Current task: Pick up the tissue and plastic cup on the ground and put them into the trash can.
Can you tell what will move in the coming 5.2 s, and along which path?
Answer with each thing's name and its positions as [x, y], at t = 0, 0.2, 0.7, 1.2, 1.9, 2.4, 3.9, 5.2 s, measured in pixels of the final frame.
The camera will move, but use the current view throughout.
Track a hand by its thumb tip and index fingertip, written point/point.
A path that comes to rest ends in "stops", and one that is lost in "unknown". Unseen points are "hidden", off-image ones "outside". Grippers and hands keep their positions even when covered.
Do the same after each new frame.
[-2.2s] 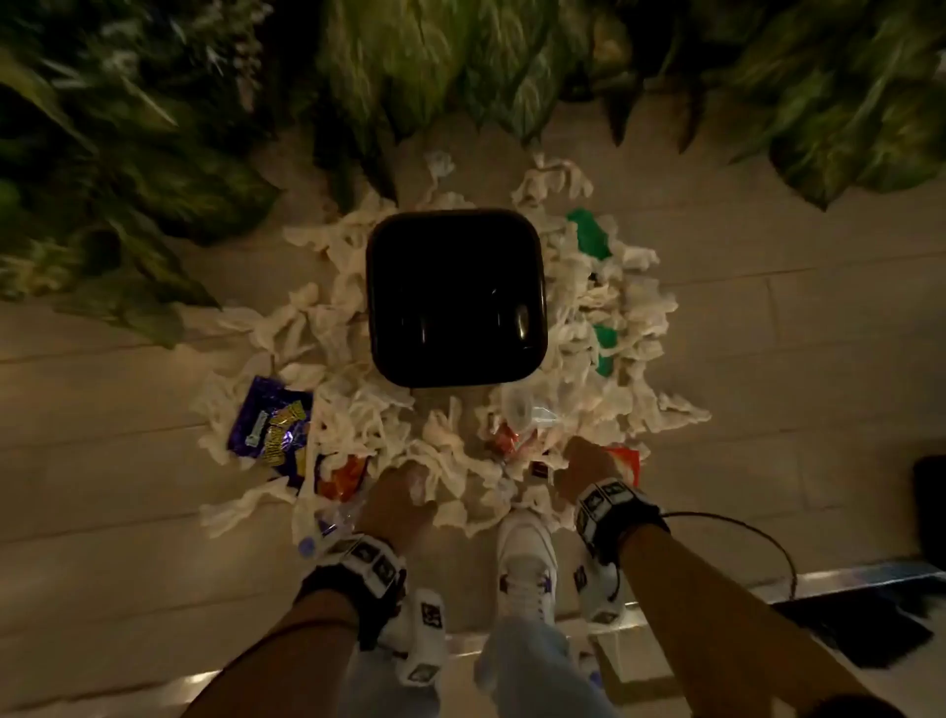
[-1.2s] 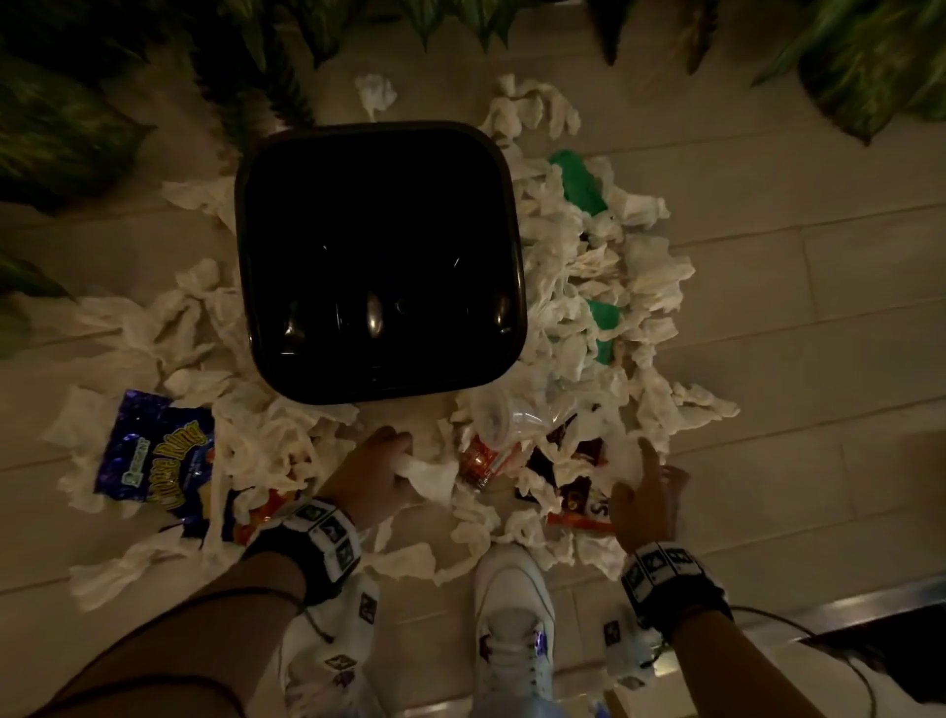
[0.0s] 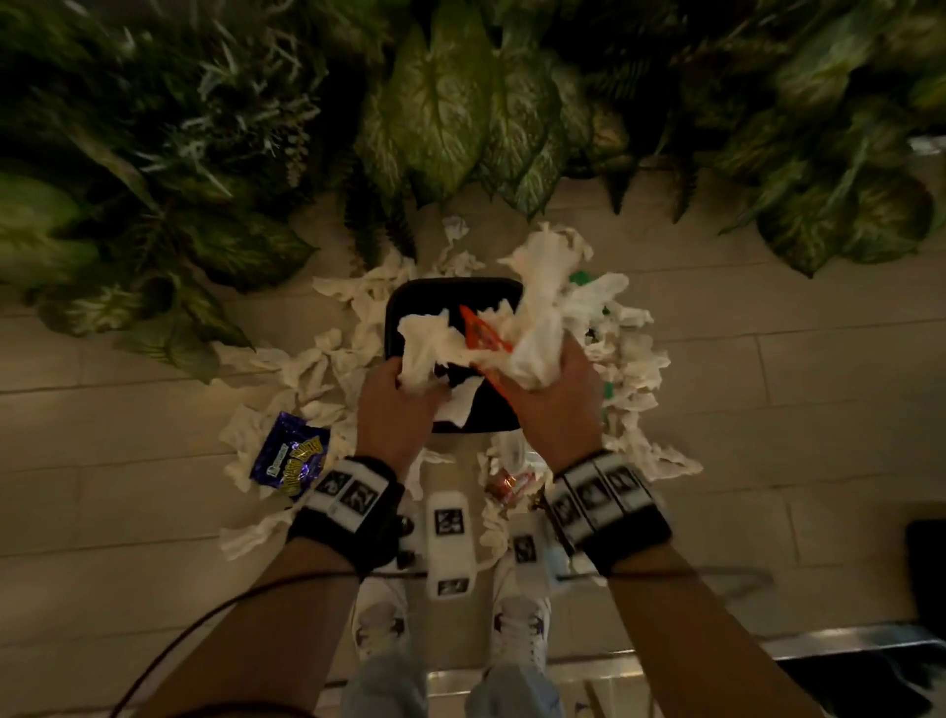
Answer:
clear plastic cup: [510, 450] [510, 450] [510, 450] [510, 450] [540, 448] [528, 426] [485, 364] hidden
clear plastic bottle with tissue: [374, 522] [374, 522] [374, 522] [374, 522] [374, 522] [374, 522] [389, 497] [416, 290]
small red-labelled bottle: [510, 487] [510, 487] [510, 487] [510, 487] [510, 487] [510, 487] [505, 472] [482, 360]
tissue bunch with orange wrapper: [525, 329] [477, 329] [463, 367] [463, 367] [463, 367] [463, 367] hidden hidden
crumpled white tissue: [426, 349] [410, 330] hidden hidden hidden hidden hidden hidden
crumpled white tissue: [383, 458] [383, 458] [383, 458] [383, 458] [397, 453] [371, 418] [442, 369] hidden
left hand: [450, 379]/[442, 367] [437, 356]/[423, 352] [469, 383]/[475, 370] [334, 550]/[330, 561] [388, 472]/[387, 447] [363, 434]/[354, 424] [408, 521]/[388, 457] [458, 314]/[413, 253]
right hand: [490, 368]/[530, 338] [451, 376]/[495, 345] [591, 456]/[583, 449] [492, 500]/[499, 458] [546, 489]/[558, 425] [507, 466]/[570, 380] [509, 486]/[507, 447] [448, 363]/[479, 344]

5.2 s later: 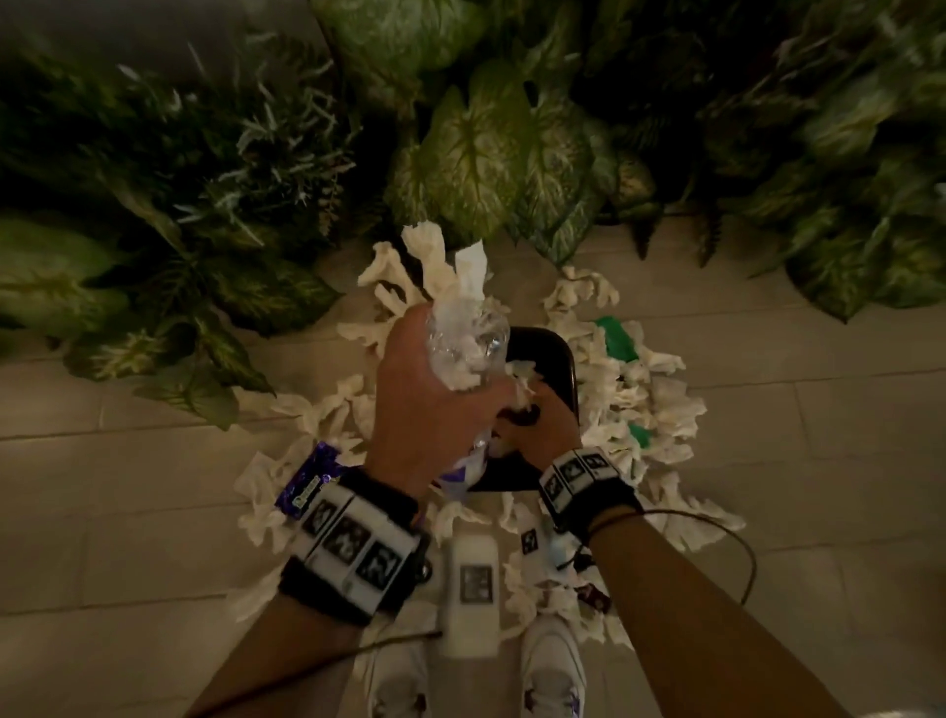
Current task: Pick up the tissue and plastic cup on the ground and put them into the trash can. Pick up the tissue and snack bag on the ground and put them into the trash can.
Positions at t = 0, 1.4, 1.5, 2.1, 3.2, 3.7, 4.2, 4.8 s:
clear plastic bottle with tissue: [467, 355] [484, 439] stops
white tissue wad: hidden [528, 574] [528, 574] [528, 574] [487, 550] [473, 366] [472, 392] hidden
white tissue wad: hidden [633, 625] [633, 625] [630, 624] [691, 524] [554, 388] [526, 390] hidden
left hand: [510, 379]/[462, 314] [484, 647]/[484, 612] [488, 649]/[487, 607] [501, 560]/[503, 556] [504, 569]/[504, 564] [492, 374]/[478, 355] [401, 538]/[400, 520] [451, 624]/[461, 567]
right hand: [484, 419]/[512, 396] [626, 554]/[677, 499] [643, 550]/[672, 517] [594, 644]/[643, 613] [667, 537]/[681, 528] [533, 410]/[561, 376] [633, 545]/[639, 530] [601, 540]/[594, 521]

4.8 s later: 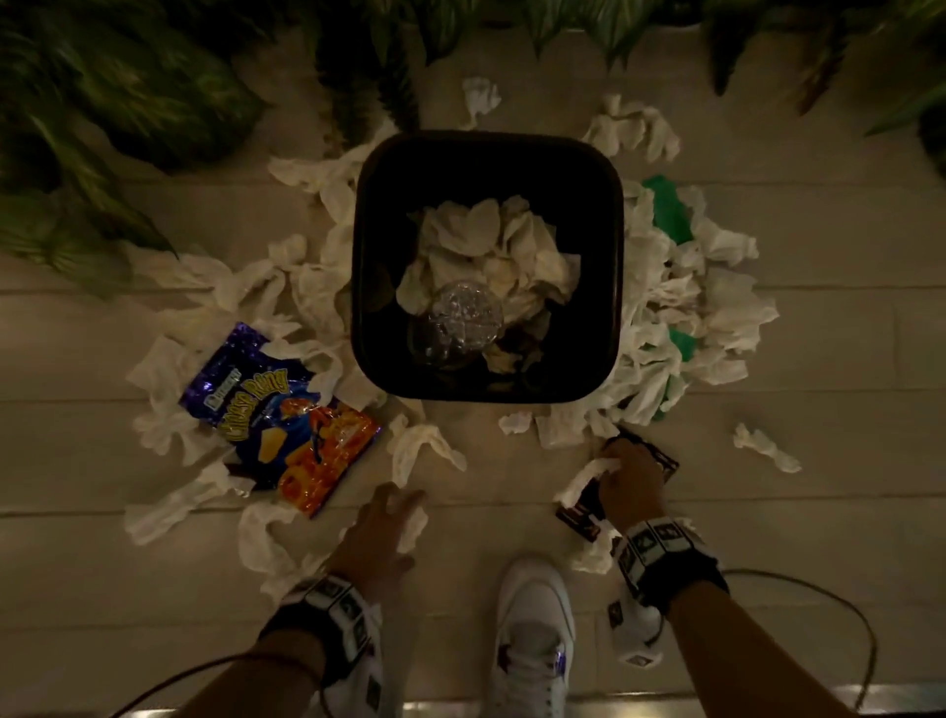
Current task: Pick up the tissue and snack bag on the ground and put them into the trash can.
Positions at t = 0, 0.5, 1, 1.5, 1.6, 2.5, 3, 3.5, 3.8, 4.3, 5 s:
blue and orange snack bag: [281, 420] [281, 420] [281, 420] [281, 420] [281, 420] [281, 420] [281, 420] [281, 420] [281, 420] [324, 406] [183, 413]
bunch of white tissue strips: [409, 529] [419, 486] [411, 459] [248, 509] [247, 509] [124, 481] [472, 115] [426, 197] hidden hidden hidden
bunch of white tissue strips: [591, 477] [575, 417] [547, 433] [335, 443] [311, 454] [344, 443] [587, 171] [510, 252] hidden hidden hidden
left hand: [411, 563]/[429, 495] [413, 487]/[426, 428] [410, 445]/[410, 414] [281, 543]/[232, 532] [288, 542]/[225, 530] [156, 523]/[146, 530] [506, 187]/[479, 165] [286, 445]/[253, 389] [345, 514]/[286, 456] [371, 425]/[334, 387] [191, 383]/[125, 356]
right hand: [615, 473]/[607, 449] [540, 411]/[583, 376] [521, 451]/[542, 454] [331, 468]/[332, 395] [318, 471]/[303, 395] [340, 477]/[356, 450] [512, 234]/[546, 208] [525, 481]/[528, 467] [400, 504]/[407, 481] [428, 438]/[426, 434] [420, 456]/[411, 436]

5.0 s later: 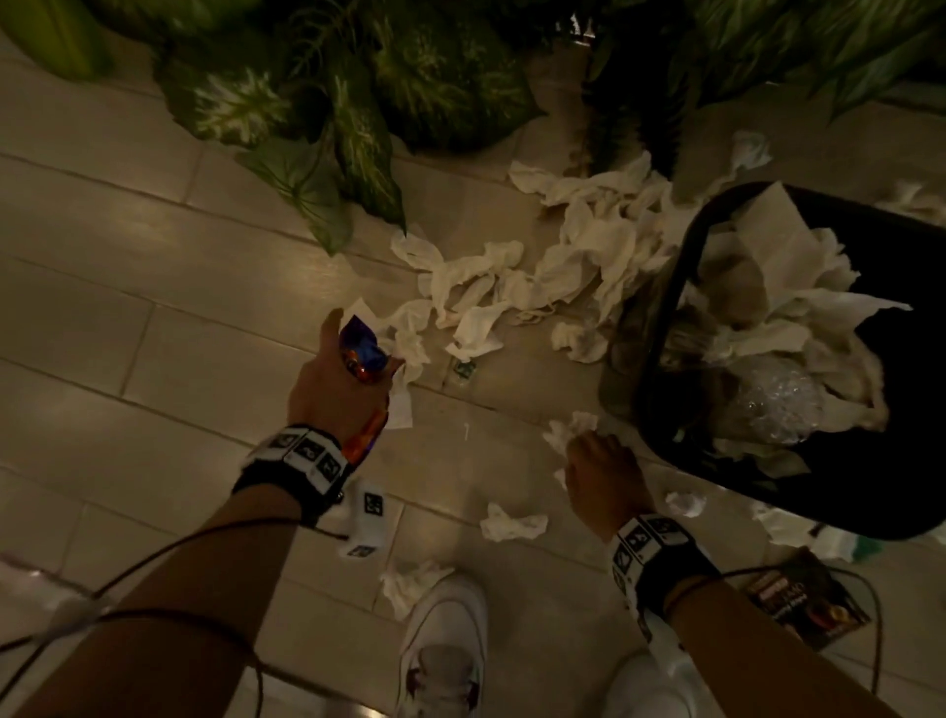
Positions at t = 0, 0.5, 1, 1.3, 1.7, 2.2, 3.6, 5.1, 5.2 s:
blue and orange snack bag: [365, 382] [394, 397] [462, 477] outside [844, 374] [842, 357] [908, 421] stops
dark paper box: [803, 603] [803, 603] [803, 603] [803, 603] [803, 603] [803, 603] [803, 603] outside outside
white tissue strip: [571, 437] [510, 515] [627, 540] outside [821, 348] [926, 395] hidden hidden hidden
small white tissue scrap: [412, 586] [412, 586] hidden hidden hidden hidden [518, 535] outside [917, 281]
left hand: [400, 362]/[350, 317] [422, 383]/[389, 356] [481, 416]/[460, 422] outside/[883, 277] [824, 321]/[788, 334] [855, 329]/[725, 247] [501, 543]/[499, 523] [859, 357]/[815, 324] [846, 305]/[797, 267]
right hand: [576, 504]/[572, 479] [507, 573]/[498, 528] [634, 552]/[616, 516] outside [842, 375]/[827, 347] [943, 393]/outside [829, 714]/[837, 699] outside outside

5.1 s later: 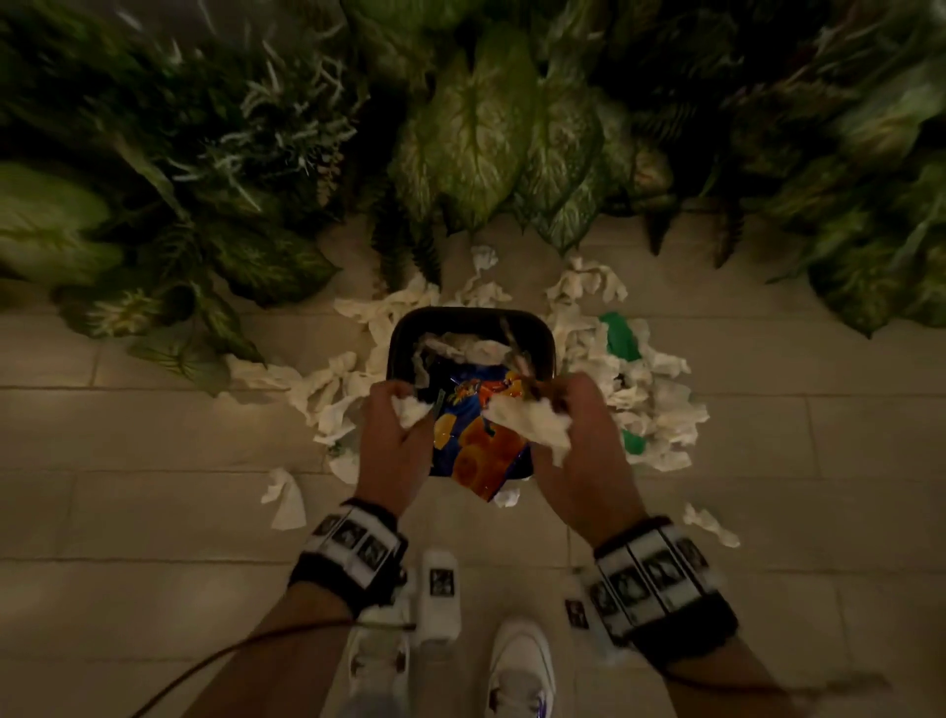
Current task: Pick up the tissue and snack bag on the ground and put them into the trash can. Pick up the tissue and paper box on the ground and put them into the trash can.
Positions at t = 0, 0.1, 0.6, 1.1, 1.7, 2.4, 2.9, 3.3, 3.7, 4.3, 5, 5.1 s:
dark paper box: [525, 363] [478, 343] [441, 373] [447, 386] [447, 386] [447, 386] [447, 386] [447, 386] [447, 386] hidden hidden hidden
small white tissue scrap: [411, 410] [423, 374] [426, 385] [395, 393] hidden hidden hidden hidden hidden hidden hidden hidden
crumpled white tissue: [284, 497] [284, 497] [284, 497] [287, 492] [291, 485] [314, 396] [325, 411] [339, 439] [335, 438] [453, 352] [436, 357] [436, 357]
white tissue wad: [322, 392] [322, 392] [322, 392] [322, 392] [325, 387] [386, 409] [388, 407] [381, 446] [348, 451] [511, 352] [509, 365] [509, 365]
left hand: [430, 406]/[415, 395] [439, 379]/[424, 363] [439, 396]/[408, 346] [285, 481]/[277, 465] [365, 466]/[310, 438] [341, 413]/[316, 380] [328, 423]/[325, 408] [347, 451]/[332, 434] [329, 436]/[332, 437] [471, 367]/[464, 336] [352, 384]/[353, 376] [362, 359]/[359, 347]
right hand: [531, 428]/[540, 402] [497, 402]/[500, 361] [445, 419]/[478, 363] [287, 397]/[293, 373] [315, 413]/[297, 393] [371, 415]/[401, 391] [375, 423]/[390, 408] [367, 475]/[378, 449] [336, 452]/[341, 451] [477, 357]/[529, 326] [492, 279]/[492, 268] [476, 265]/[472, 255]

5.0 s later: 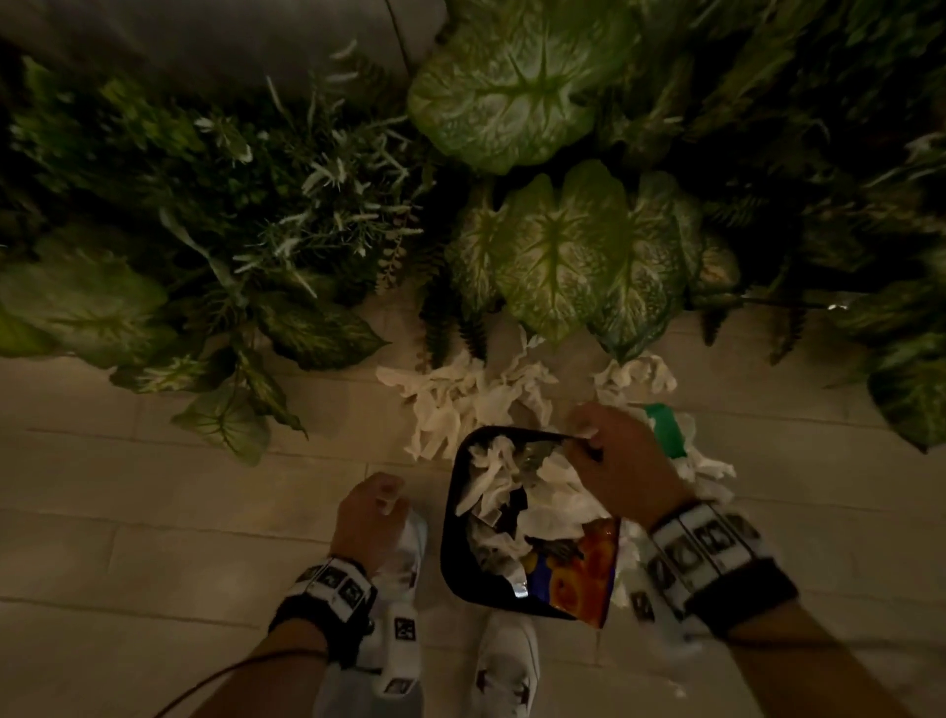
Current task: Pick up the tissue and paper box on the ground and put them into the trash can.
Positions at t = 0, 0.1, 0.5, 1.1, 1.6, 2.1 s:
large bunch of white tissues: [458, 400] [458, 400] [468, 404] [459, 413] [460, 388] [555, 523]
left hand: [405, 504]/[406, 493] [414, 470]/[410, 454] [444, 435]/[438, 380] [428, 407]/[433, 391] [411, 373]/[404, 361] [528, 531]/[530, 512]
right hand: [567, 443]/[565, 423] [543, 404]/[538, 384] [511, 405]/[482, 376] [497, 403]/[483, 390] [502, 389]/[494, 367] [610, 569]/[596, 529]

